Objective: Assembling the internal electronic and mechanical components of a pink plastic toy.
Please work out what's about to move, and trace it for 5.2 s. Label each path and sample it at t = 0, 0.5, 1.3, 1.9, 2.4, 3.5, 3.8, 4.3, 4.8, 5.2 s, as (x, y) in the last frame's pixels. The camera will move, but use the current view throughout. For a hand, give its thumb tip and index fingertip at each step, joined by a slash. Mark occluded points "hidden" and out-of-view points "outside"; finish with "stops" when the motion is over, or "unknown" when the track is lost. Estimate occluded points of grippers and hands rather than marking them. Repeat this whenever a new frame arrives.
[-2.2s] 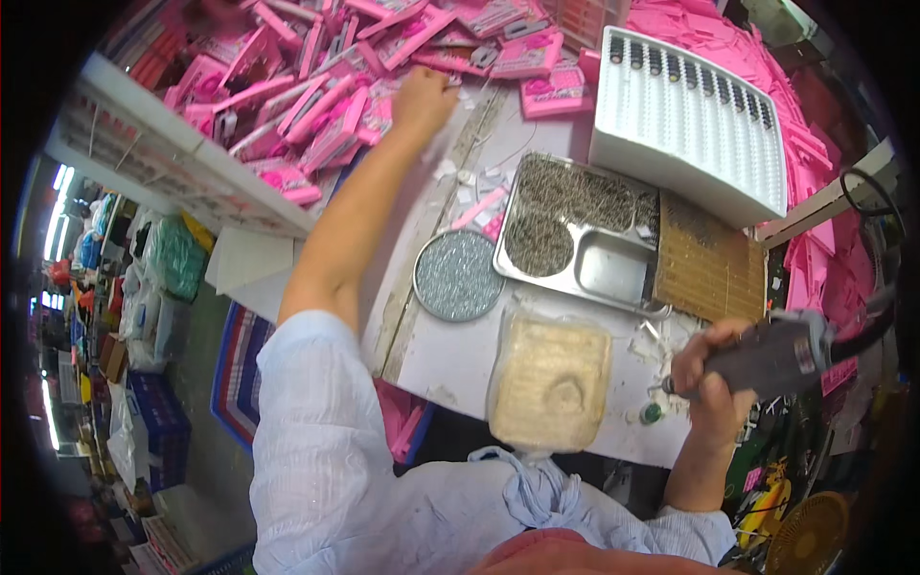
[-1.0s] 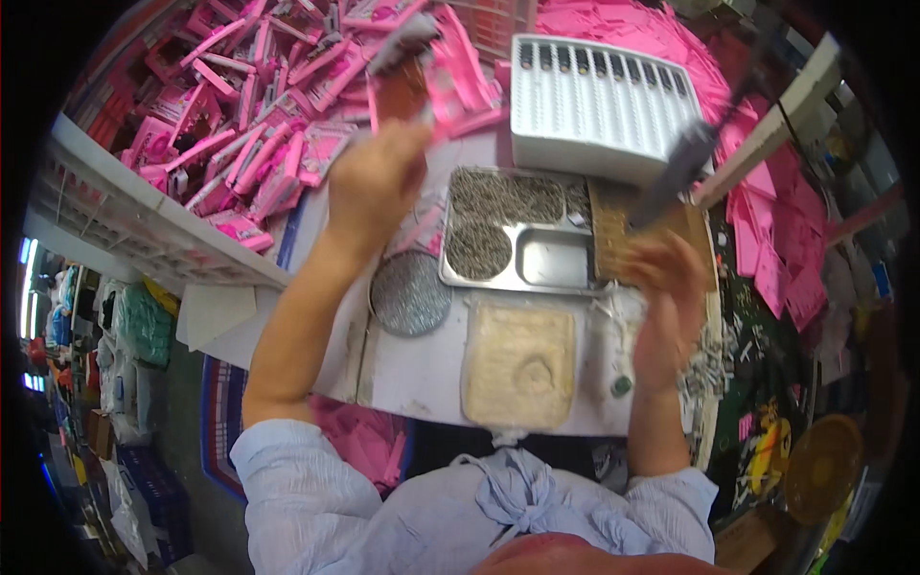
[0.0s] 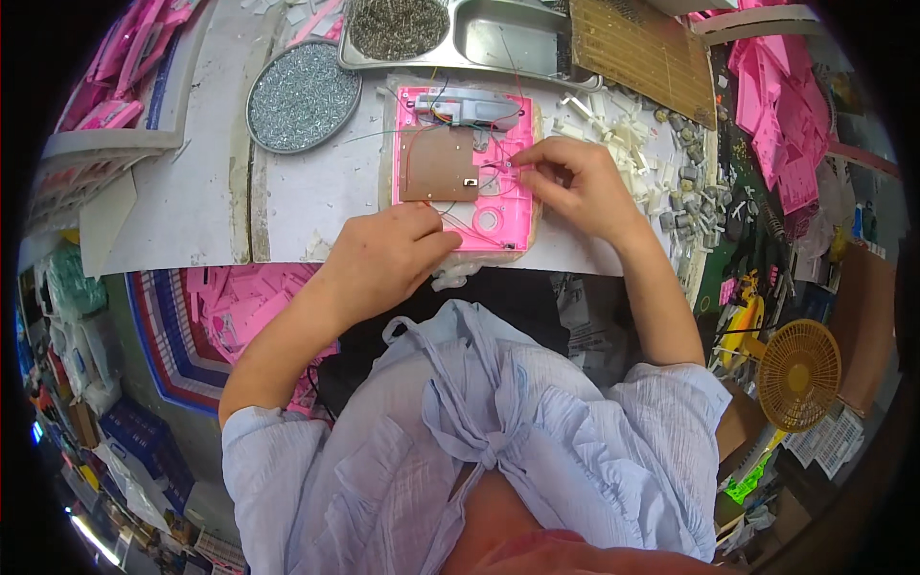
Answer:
pink toy casing with circuit board: (463, 170) (463, 163) (472, 167) (462, 177) (461, 192) (452, 184) (457, 177) stops
left hand: (435, 256)/(451, 240) (476, 274)/(487, 250) (419, 316)/(410, 306) (415, 273)/(415, 254) (416, 281)/(414, 265) (412, 274)/(410, 256) (410, 271)/(412, 250) (413, 269)/(413, 249) (407, 264)/(413, 238) outside
right hand: (523, 178)/(519, 161) (500, 294)/(497, 281) (420, 270)/(420, 244) (527, 200)/(524, 170) unknown

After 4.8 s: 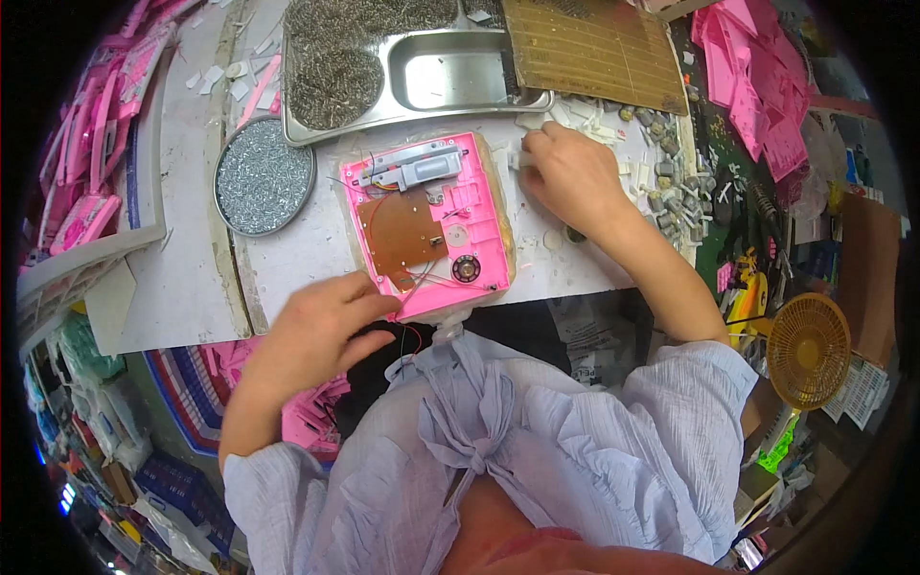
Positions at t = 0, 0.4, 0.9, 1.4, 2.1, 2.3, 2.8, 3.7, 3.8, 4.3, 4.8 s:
brown cardboard sheet with screws: (594, 50) (594, 50) (594, 50) (594, 50) (594, 50) (594, 50) (594, 50) (590, 34) (595, 45) (601, 77) (601, 77)
white plastic button piece: hidden (651, 102) hidden hidden hidden hidden hidden (678, 34) (689, 48) (707, 27) (487, 260)
left hand: (387, 327)/(388, 302) outside outside outside unknown
right hand: (535, 166)/(536, 153) (647, 104)/(638, 85) outside outside outside outside outside (689, 31)/(674, 33) (702, 46)/(687, 46) (721, 29)/(703, 20) (511, 250)/(501, 222)

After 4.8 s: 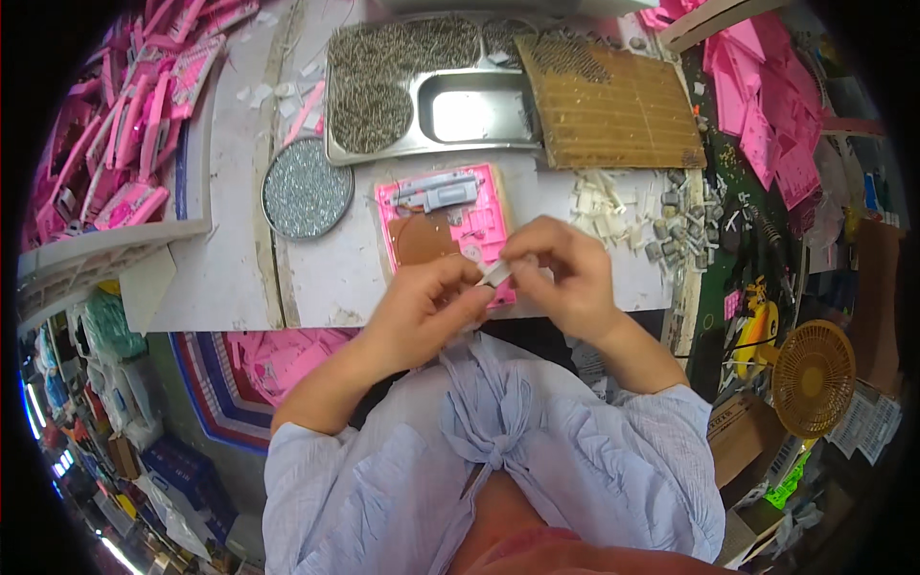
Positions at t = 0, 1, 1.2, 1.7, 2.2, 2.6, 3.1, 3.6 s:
white plastic button piece: (496, 273) (552, 296) (551, 295) (561, 277) (510, 297) (529, 294) (549, 284) (490, 254)
left hand: (476, 290)/(476, 283) (464, 108)/(463, 103) (508, 119)/(511, 110) (470, 204)/(489, 180) (457, 285)/(463, 279) (477, 230)/(469, 218) (482, 247)/(478, 234) (445, 243)/(440, 238)
right hand: (516, 266)/(509, 242) (559, 315)/(561, 288) (559, 312)/(560, 284) (564, 296)/(572, 266) (523, 306)/(522, 286) (540, 306)/(542, 282) (557, 293)/(561, 270) (515, 268)/(504, 247)

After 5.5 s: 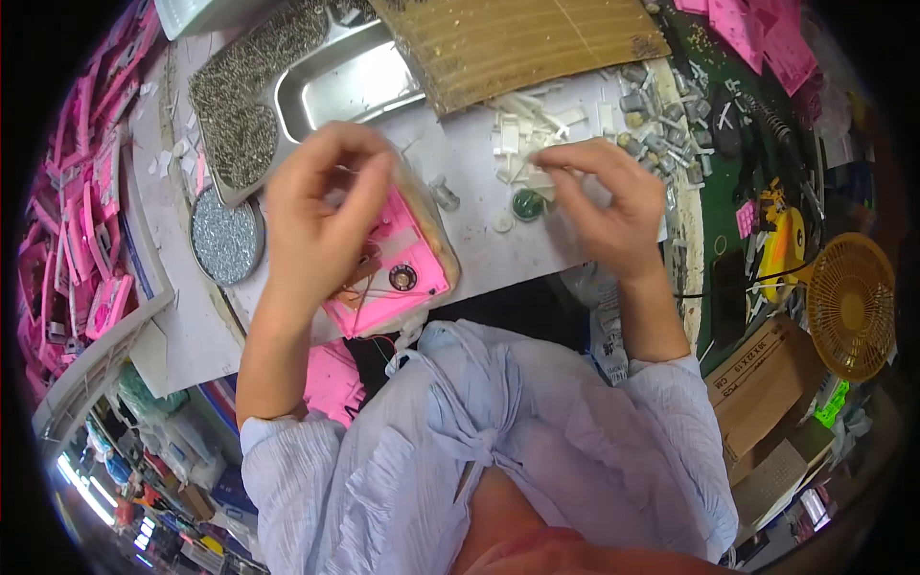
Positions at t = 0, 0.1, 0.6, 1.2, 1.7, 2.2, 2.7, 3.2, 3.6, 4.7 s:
grey plastic button piece: (446, 196) (446, 196) (440, 191) (568, 188) (578, 186) (570, 199) (543, 199) (538, 199) (458, 263) (426, 296)
left hand: (401, 175)/(400, 167) (373, 188)/(369, 179) (392, 208)/(386, 198) (414, 50)/(409, 43) (399, 17)/(378, 18) (383, 7)/(360, 18) (373, 3)/(362, 16) (409, 225)/(406, 211) (433, 290)/(424, 269) (408, 309)/(389, 294)
right hand: (551, 174)/(545, 159) (567, 184)/(562, 171) (442, 200)/(434, 171) (589, 194)/(584, 181) (586, 209)/(590, 199) (574, 219)/(578, 193) (556, 216)/(539, 179) (553, 217)/(538, 185) (474, 285)/(456, 230) (436, 305)/(407, 279)

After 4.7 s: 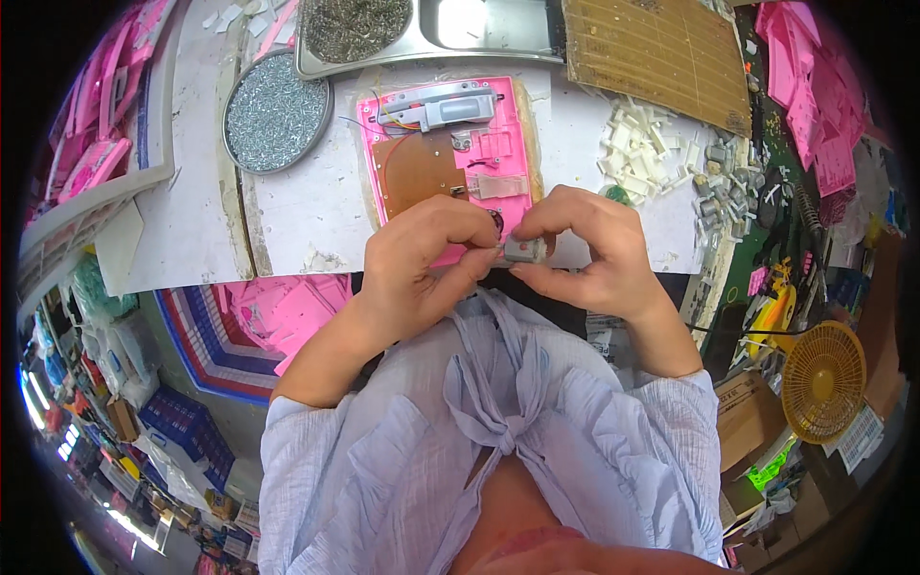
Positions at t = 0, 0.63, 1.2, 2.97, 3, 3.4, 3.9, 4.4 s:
grey plastic button piece: (522, 250) (513, 229) (513, 148) (490, 142) (491, 142) (501, 143) stops
left hand: (488, 258)/(489, 235) (474, 247)/(461, 213) (470, 232)/(485, 195) (484, 148)/(488, 130) (482, 148)/(487, 131) (484, 149)/(479, 138) (486, 146)/(487, 131) (474, 194)/(479, 180)
right hand: (523, 263)/(519, 226) (529, 247)/(523, 228) (526, 165)/(528, 134) (503, 150)/(504, 132) (504, 149)/(506, 132) (732, 213)/(741, 206) (827, 269)/(822, 251) (814, 330)/(816, 316)

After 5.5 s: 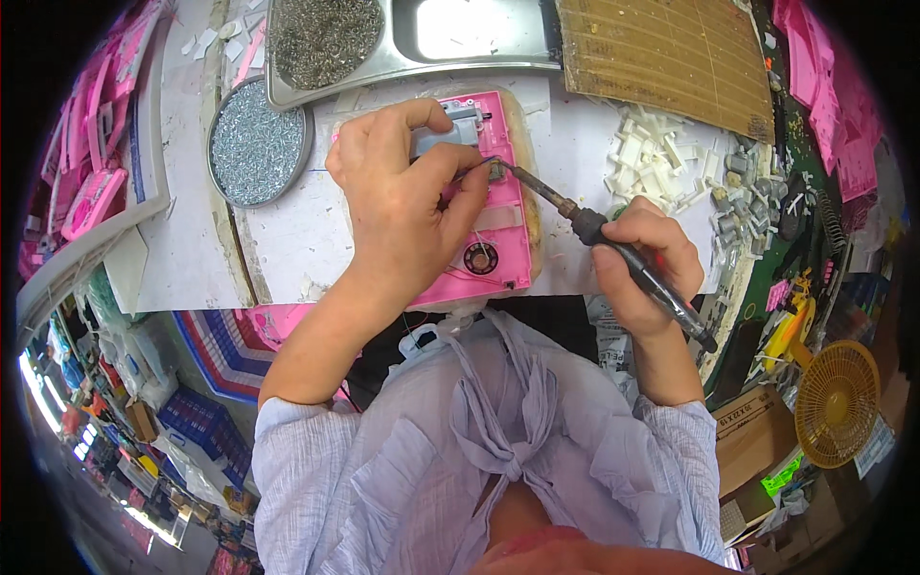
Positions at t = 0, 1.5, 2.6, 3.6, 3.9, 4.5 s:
black soldering iron: (618, 252) (629, 257) (614, 265) (608, 266) (613, 267) (633, 270)
right hand: (588, 246)/(608, 227) (600, 260)/(628, 240) (585, 267)/(608, 247) (579, 265)/(603, 248) (584, 264)/(609, 248) (609, 265)/(636, 248)

